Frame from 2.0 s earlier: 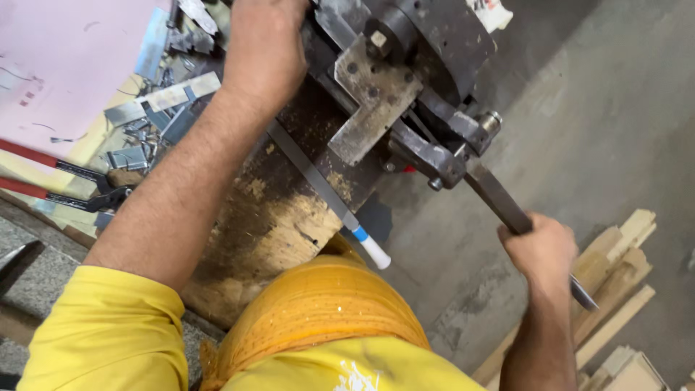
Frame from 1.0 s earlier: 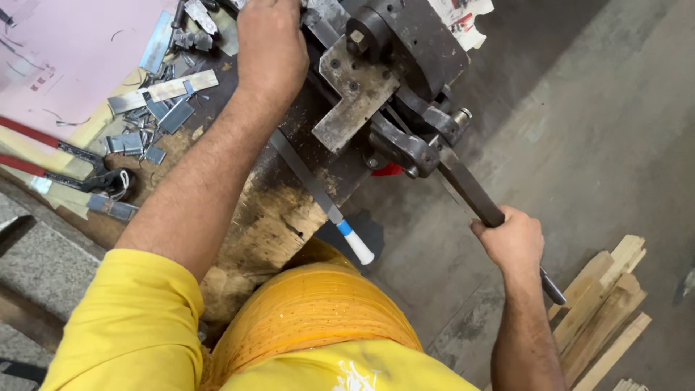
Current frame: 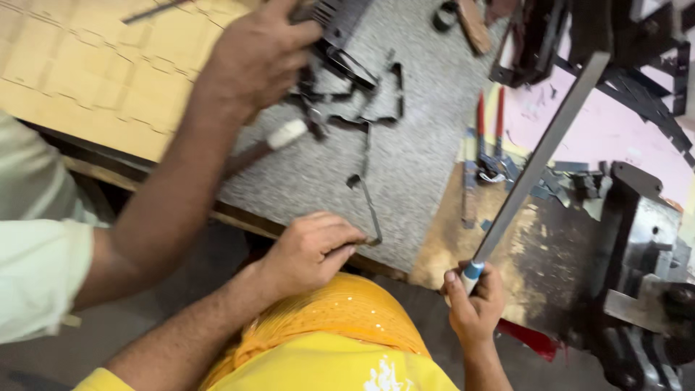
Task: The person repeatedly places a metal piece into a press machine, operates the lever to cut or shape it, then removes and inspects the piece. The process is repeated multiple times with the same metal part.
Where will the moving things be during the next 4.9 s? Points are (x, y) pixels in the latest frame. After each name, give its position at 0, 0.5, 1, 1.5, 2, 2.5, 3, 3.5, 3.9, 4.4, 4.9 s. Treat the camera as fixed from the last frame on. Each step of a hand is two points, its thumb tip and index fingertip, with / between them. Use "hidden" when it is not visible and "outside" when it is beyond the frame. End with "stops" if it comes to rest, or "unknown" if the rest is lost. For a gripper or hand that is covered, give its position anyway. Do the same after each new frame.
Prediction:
bent steel strip: (369, 209) (301, 194) (251, 200) (170, 196) (11, 149) outside (69, 53) (141, 68) stops
flat file with white and blue handle: (532, 174) (413, 101) (288, 56) outside outside hidden hidden hidden hidden hidden hidden
left hand: (351, 250)/(359, 238) (282, 236)/(289, 225) (245, 245)/(252, 229) (151, 223)/(151, 207) (0, 195)/outside (19, 102)/(13, 84) (47, 56)/(34, 35) (138, 85)/(140, 61) stops
right hand: (452, 276)/(462, 267) (361, 232)/(371, 219) (283, 175)/(286, 156) outside outside outside (170, 130)/(177, 130) (150, 103)/(157, 84) (177, 74)/(169, 63) stops

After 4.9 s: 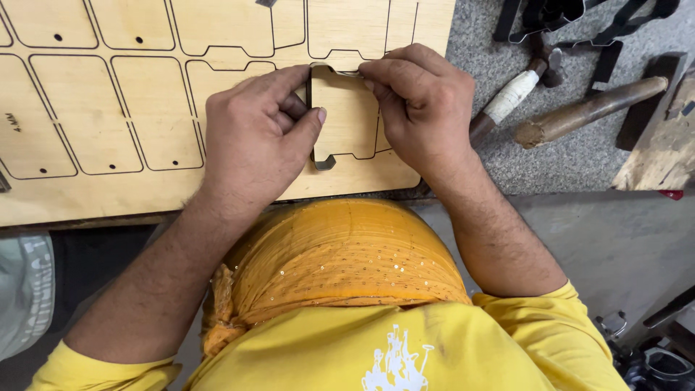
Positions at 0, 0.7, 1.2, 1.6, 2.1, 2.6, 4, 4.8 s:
bent steel strip: (314, 83) (598, 194) outside outside outside hidden outside outside
steel press lever: (673, 308) (673, 308) (673, 308) outside (681, 281) (688, 282) outside outside
left hand: (317, 111)/(310, 69) (561, 211)/(574, 186) outside outside outside outside outside outside
right hand: (372, 76)/(367, 67) (628, 180)/(660, 188) outside outside outside/(692, 266) outside outside outside

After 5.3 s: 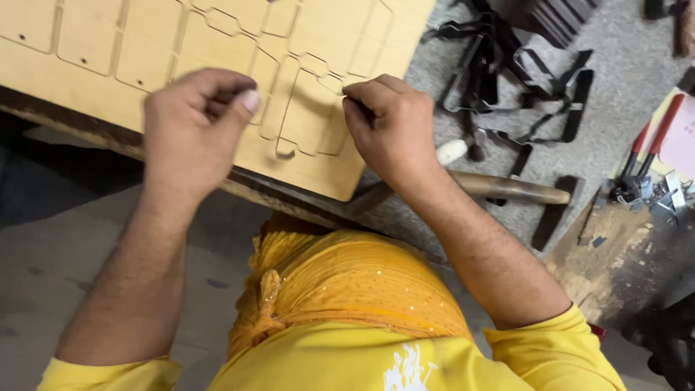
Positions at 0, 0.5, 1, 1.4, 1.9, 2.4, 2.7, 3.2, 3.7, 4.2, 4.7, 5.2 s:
bent steel strip: (301, 85) (289, 68) (293, 65) (293, 64) (332, 76) (475, 45) (504, 34) (546, 23) (555, 2) outside outside (542, 9)
large cross-peen hammer: (519, 191) (519, 191) (519, 191) (519, 191) (519, 191) (519, 191) (518, 196) (548, 230) (554, 192) (433, 135) (456, 136) (513, 196)
small hammer with white-taped handle: (445, 155) (445, 155) (445, 155) (445, 155) (445, 155) (445, 155) (445, 155) (445, 155) (445, 155) (445, 155) (444, 179) (443, 187)
pile of bent black steel strips: (510, 76) (510, 76) (510, 76) (510, 76) (510, 76) (510, 76) (510, 76) (510, 76) (510, 76) (510, 76) (522, 101) (539, 103)
left hand: (264, 94)/(259, 79) (281, 90)/(278, 66) (275, 88)/(278, 77) (277, 86)/(279, 72) (299, 71)/(316, 48) (448, 86)/(465, 47) (484, 77)/(504, 23) (512, 64)/outside (529, 45)/outside outside outside (506, 55)/outside
right hand: (351, 100)/(350, 90) (332, 85)/(330, 77) (332, 85)/(330, 77) (332, 87)/(331, 77) (382, 89)/(382, 62) (469, 184)/(514, 186) (470, 199)/(507, 206) (487, 231)/(510, 227) (464, 239)/(493, 215) (400, 217)/(421, 182) (413, 210)/(430, 181) (433, 242)/(460, 216)

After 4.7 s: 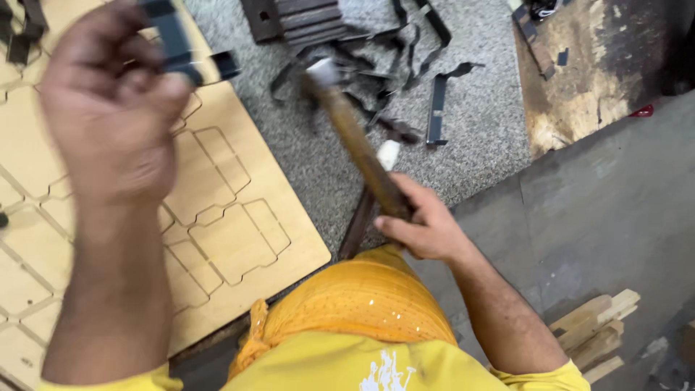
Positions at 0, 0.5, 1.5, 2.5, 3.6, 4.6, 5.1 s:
bent steel strip: (179, 46) (295, 31) (306, 16) (308, 22) (306, 16) (310, 17) (275, 45)
large cross-peen hammer: (353, 139) (437, 139) (428, 127) (404, 138) (398, 139) (395, 140) (404, 194)
pile of bent black steel strips: (369, 67) (385, 74) stops
left hand: (184, 83)/(141, 22) (310, 85)/(281, 28) (319, 53)/outside (322, 57)/(286, 5) (319, 58)/(284, 5) (319, 59)/(287, 10) (285, 94)/(259, 35)
right hand: (378, 222)/(371, 183) (413, 231)/(415, 188) (401, 245)/(442, 181) (386, 253)/(420, 191) (381, 255)/(411, 191) (381, 251)/(421, 188) (410, 268)/(435, 230)

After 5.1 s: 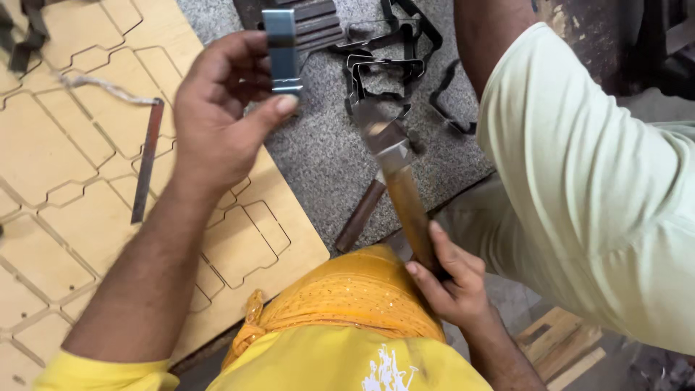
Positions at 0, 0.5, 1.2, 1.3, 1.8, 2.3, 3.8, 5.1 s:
bent steel strip: (282, 52) (210, 245) (201, 241) (198, 237) (199, 238) (199, 239) (291, 51) (307, 41)
large cross-peen hammer: (402, 190) (354, 181) (345, 178) (345, 178) (345, 178) (345, 178) (345, 178) (414, 135)
left hand: (292, 97)/(268, 43) (183, 216)/(184, 205) (221, 258)/(197, 246) (222, 259)/(196, 244) (207, 257)/(187, 239) (203, 256)/(187, 237) (320, 105)/(294, 53) (330, 68)/(290, 21)
right hand: (411, 261)/(434, 221) (401, 236)/(390, 208) (259, 239)/(231, 222) (246, 232)/(219, 219) (242, 210)/(217, 217) (247, 211)/(220, 219) (369, 190)/(378, 146) (396, 239)/(422, 183)

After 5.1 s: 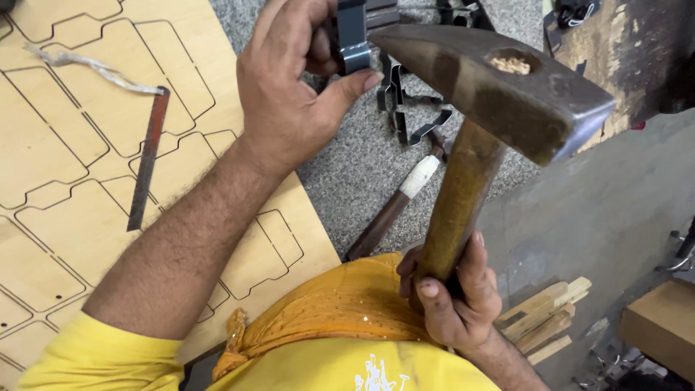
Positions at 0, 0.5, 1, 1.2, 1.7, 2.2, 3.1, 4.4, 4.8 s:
bent steel strip: (353, 37) (354, 35) (348, 32) (351, 32) (352, 30) (206, 240) (208, 247) (207, 243) (215, 251)
large cross-peen hammer: (469, 168) (439, 156) (464, 167) (433, 158) (458, 163) (384, 211) (357, 148) stops
left hand: (375, 71)/(337, 12) (380, 70)/(339, 13) (381, 64)/(338, 5) (379, 69)/(338, 10) (381, 68)/(341, 3) (176, 246)/(192, 207) (225, 283)/(193, 262) (221, 277)/(206, 258) (214, 290)/(201, 273)
right hand: (426, 275)/(471, 225) (415, 269)/(455, 214) (425, 277)/(471, 228) (413, 269)/(449, 211) (433, 280)/(481, 227) (438, 252)/(425, 240) (252, 229)/(246, 223) (251, 219)/(243, 216) (280, 245)/(273, 235)

